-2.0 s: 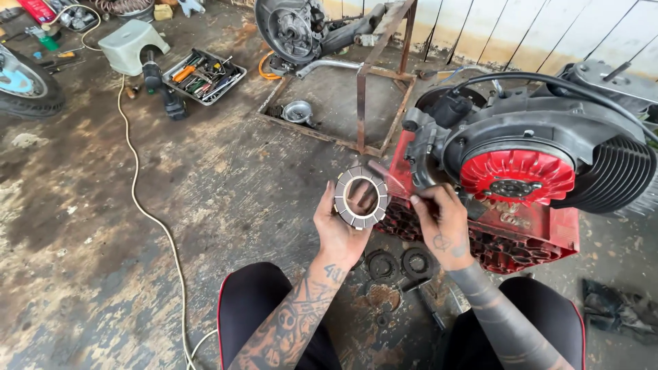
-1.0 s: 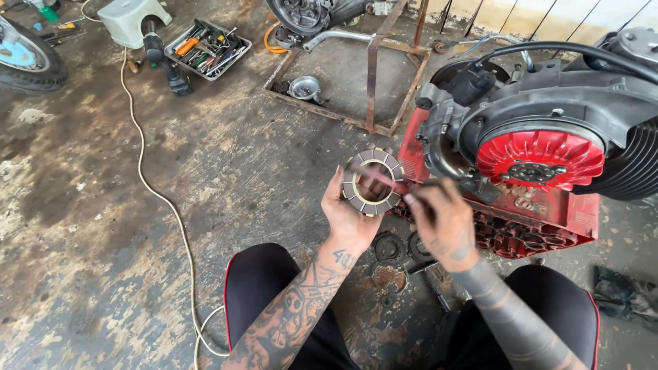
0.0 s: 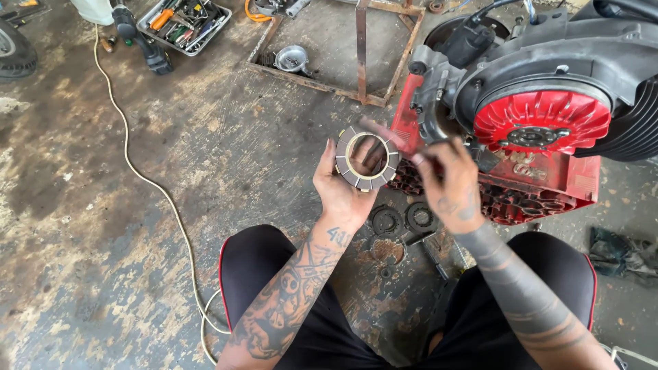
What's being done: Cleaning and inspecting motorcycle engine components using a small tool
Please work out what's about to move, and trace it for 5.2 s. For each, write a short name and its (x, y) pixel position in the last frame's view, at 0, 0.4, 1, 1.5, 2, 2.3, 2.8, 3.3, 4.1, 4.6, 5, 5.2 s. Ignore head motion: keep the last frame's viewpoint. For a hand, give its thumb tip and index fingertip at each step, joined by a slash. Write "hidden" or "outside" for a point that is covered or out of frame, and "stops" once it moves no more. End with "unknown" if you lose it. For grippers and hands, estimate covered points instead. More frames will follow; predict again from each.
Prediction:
segmented clutch friction ring: (367, 156) (365, 158) (372, 149) (386, 141) (382, 140) (380, 140) (381, 139) (383, 139) (383, 145) (390, 142) (386, 147) (391, 147)
red-handled toothbrush: (402, 143) (403, 145) (402, 142) (411, 133) (395, 150) (396, 145) (412, 136) (417, 131) (407, 140) (405, 143) (412, 138) (413, 138)
left hand: (330, 137)/(358, 129) (327, 140)/(353, 135) (335, 135)/(361, 129) (351, 127)/(379, 122) (350, 124)/(370, 123) (349, 124)/(367, 118) (352, 127)/(366, 121) (353, 131)/(374, 116) (356, 134)/(372, 131) (360, 129)/(384, 125) (353, 137)/(373, 129) (357, 132)/(385, 128)
right hand: (412, 162)/(416, 161) (417, 155)/(421, 156) (417, 155)/(421, 157) (426, 149)/(429, 142) (411, 157)/(417, 157) (414, 151)/(417, 151) (423, 150)/(427, 149) (428, 149)/(432, 142) (421, 149)/(423, 149) (421, 156)/(425, 149) (428, 150)/(433, 145) (426, 155)/(430, 146)

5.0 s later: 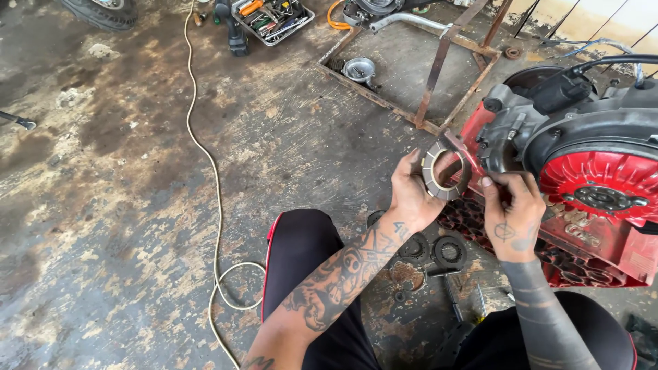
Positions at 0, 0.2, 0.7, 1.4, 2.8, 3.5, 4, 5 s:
segmented clutch friction ring: (446, 170) (450, 171) (446, 167) (445, 169) (448, 169) (437, 174) (439, 176) (429, 169)
red-handled toothbrush: (475, 168) (475, 168) (455, 171) (486, 165) (469, 172) (478, 172) (479, 173) (489, 175)
left hand: (417, 152)/(439, 149) (422, 149)/(451, 151) (420, 147)/(441, 145) (414, 150)/(434, 144) (417, 156)/(436, 152) (410, 149)/(431, 148) (412, 148)/(437, 145) (397, 140)/(430, 137)
right hand: (487, 183)/(494, 180) (484, 187)/(491, 180) (472, 183)/(474, 182) (491, 178)/(495, 178) (482, 185)/(483, 185) (487, 185)/(489, 185) (486, 185)/(489, 187) (502, 189)/(508, 185)

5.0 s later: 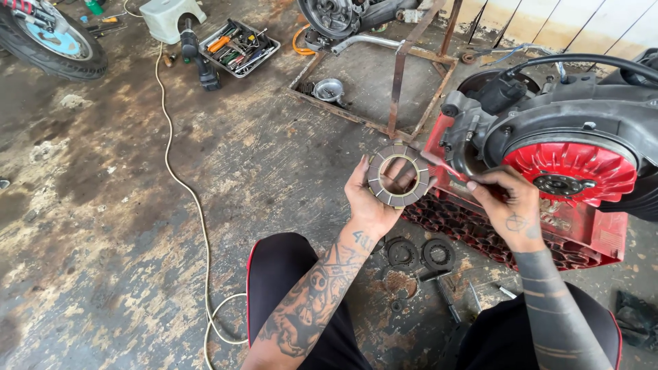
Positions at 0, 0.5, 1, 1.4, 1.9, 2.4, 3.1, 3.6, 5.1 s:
segmented clutch friction ring: (398, 176) (386, 167) (387, 169) (382, 166) (382, 169) (391, 177) (406, 187) (406, 187) (395, 177)
red-handled toothbrush: (456, 175) (453, 184) (428, 201) (435, 189) (419, 206) (422, 197) (435, 183) (422, 189) (438, 177)
left hand: (364, 152)/(395, 146) (352, 155)/(383, 138) (351, 153)/(374, 151) (350, 147)/(372, 142) (346, 151)/(368, 144) (349, 154)/(388, 141) (355, 154)/(400, 159) (356, 154)/(408, 161) (349, 147)/(398, 143)
right hand: (470, 187)/(475, 182) (469, 194)/(472, 184) (448, 204)/(448, 200) (449, 199)/(449, 197) (438, 210)/(439, 207) (439, 205)/(443, 202) (446, 196)/(451, 195) (435, 198)/(441, 196) (450, 186)/(457, 187)

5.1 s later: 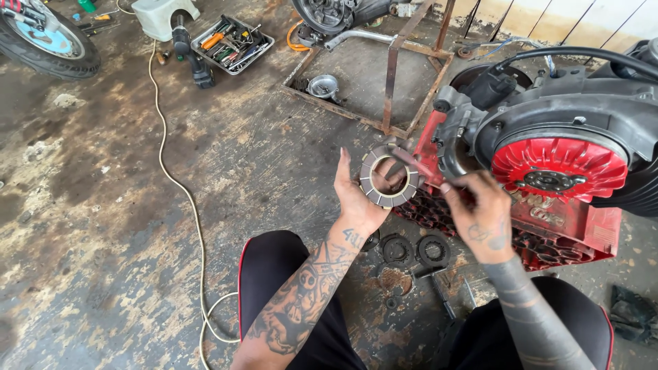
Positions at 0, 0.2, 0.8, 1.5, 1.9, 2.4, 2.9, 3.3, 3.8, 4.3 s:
segmented clutch friction ring: (389, 176) (387, 176) (383, 173) (378, 172) (375, 171) stops
red-handled toothbrush: (432, 176) (430, 178) (426, 178) (441, 177) (425, 190) (428, 188) (407, 202) (409, 198) (424, 189) (404, 208)
left hand: (342, 146)/(391, 141) (340, 148)/(386, 143) (338, 146)/(381, 140) (331, 143)/(369, 140) (329, 143)/(369, 141) (323, 142)/(361, 143) (323, 143)/(363, 147) (320, 143)/(359, 143) (323, 146)/(360, 142) (325, 141)/(365, 140)
right hand: (444, 185)/(450, 185) (448, 186)/(452, 186) (442, 190)/(446, 188) (449, 187)/(455, 185) (440, 196)/(445, 194) (438, 196)/(443, 194) (426, 206)/(430, 204) (425, 205)/(428, 203) (435, 200)/(440, 196) (420, 213)/(422, 208)

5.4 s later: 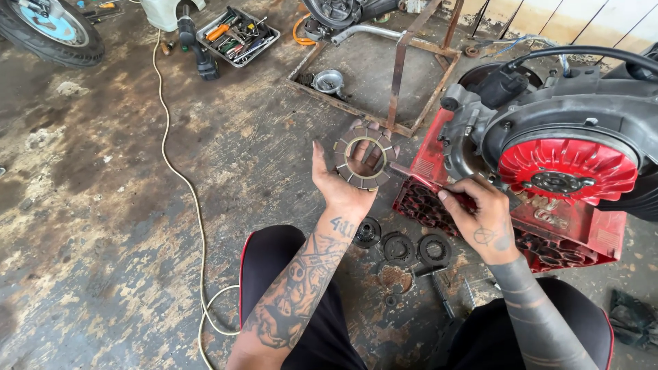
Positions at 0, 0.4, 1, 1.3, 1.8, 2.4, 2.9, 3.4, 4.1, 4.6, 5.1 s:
segmented clutch friction ring: (365, 157) (365, 160) (367, 159) (368, 159) (369, 158) (372, 162) (379, 165) (381, 166) (387, 171) (397, 179) (405, 186)
red-handled toothbrush: (430, 184) (425, 185) (432, 179) (424, 186) (425, 190) (443, 178) (422, 199) (445, 182) (442, 180) (445, 176) (447, 175)
left hand: (311, 136)/(354, 122) (312, 137)/(354, 124) (314, 137)/(359, 122) (315, 131)/(361, 124) (312, 134)/(361, 123) (319, 133)/(363, 129) (328, 129)/(378, 128) (332, 134)/(379, 131) (340, 136)/(384, 137) (350, 143)/(396, 144) (368, 147)/(404, 157)
right hand: (438, 198)/(442, 197) (434, 199)/(440, 197) (443, 192)/(447, 194) (433, 201)/(438, 199) (439, 198)/(445, 197) (452, 190)/(460, 186) (437, 202)/(444, 198) (455, 192)/(463, 191) (457, 185)/(464, 185) (462, 182)/(467, 182) (461, 182)/(469, 182)

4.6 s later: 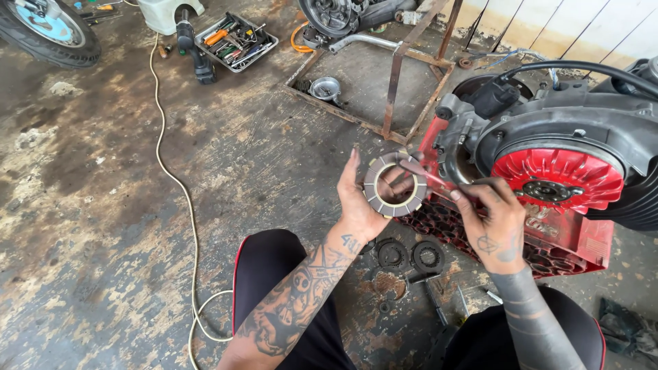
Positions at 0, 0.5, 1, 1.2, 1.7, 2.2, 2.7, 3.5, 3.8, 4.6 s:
segmented clutch friction ring: (395, 185) (403, 192) (405, 197) (405, 196) (400, 186) (394, 181) (371, 170) (365, 168) (368, 170) (379, 173)
red-handled toothbrush: (442, 183) (445, 182) (430, 191) (437, 184) (422, 198) (422, 200) (421, 201) (418, 200) (427, 198) (438, 189)
left hand: (350, 148)/(394, 150) (367, 152)/(403, 163) (366, 154)/(408, 169) (366, 154)/(406, 169) (349, 155)/(398, 155) (337, 151)/(391, 147) (310, 150)/(360, 145) (305, 149)/(345, 150) (310, 148)/(351, 145) (336, 138)/(371, 147)
right hand: (459, 188)/(464, 189) (459, 188)/(466, 189) (444, 197)/(449, 198) (446, 195)/(452, 196) (434, 207)/(439, 206) (434, 209)/(437, 207) (432, 211)/(435, 208) (434, 206)/(440, 204) (440, 206)/(445, 203) (445, 199)/(452, 197)

